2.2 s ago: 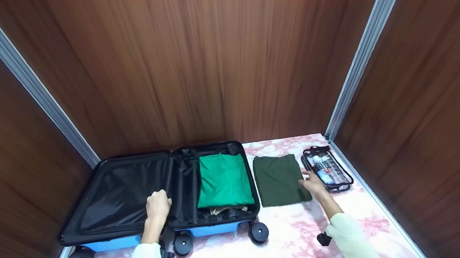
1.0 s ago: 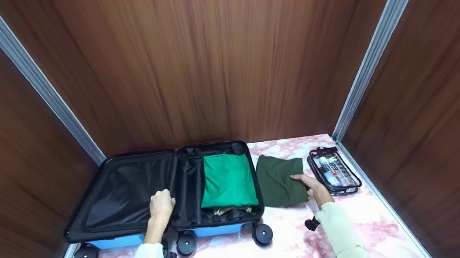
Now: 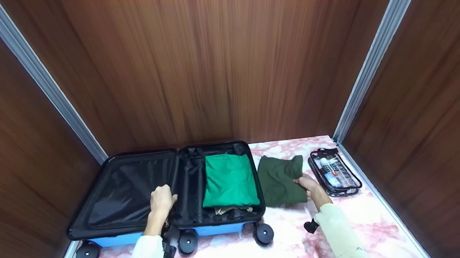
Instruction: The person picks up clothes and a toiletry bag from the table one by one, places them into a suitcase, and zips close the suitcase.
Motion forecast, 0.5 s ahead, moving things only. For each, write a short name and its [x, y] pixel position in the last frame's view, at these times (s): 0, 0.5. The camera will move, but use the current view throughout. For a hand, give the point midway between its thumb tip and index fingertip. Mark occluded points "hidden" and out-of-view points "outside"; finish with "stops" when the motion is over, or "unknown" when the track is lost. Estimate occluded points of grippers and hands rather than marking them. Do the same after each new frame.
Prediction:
right hand: [296, 177] [299, 165]

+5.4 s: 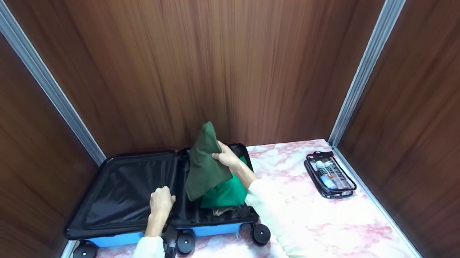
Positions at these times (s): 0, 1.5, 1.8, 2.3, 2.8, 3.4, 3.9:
folded dark olive green garment: [206, 163] [225, 179] stops
right hand: [215, 145] [248, 162] [239, 164] [232, 167] [235, 182] [257, 178] [301, 168]

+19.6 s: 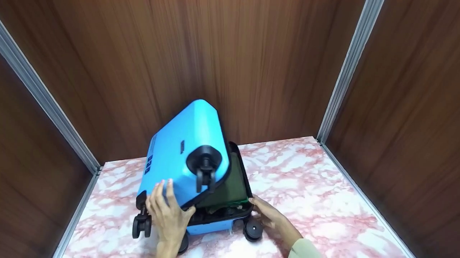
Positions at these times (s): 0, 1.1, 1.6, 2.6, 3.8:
blue hard-shell wheeled suitcase: [197, 174] [204, 181] stops
left hand: [187, 192] [213, 201] [214, 203] [158, 214] [160, 212]
right hand: [253, 195] [253, 198] [254, 197] [253, 185] [253, 188]

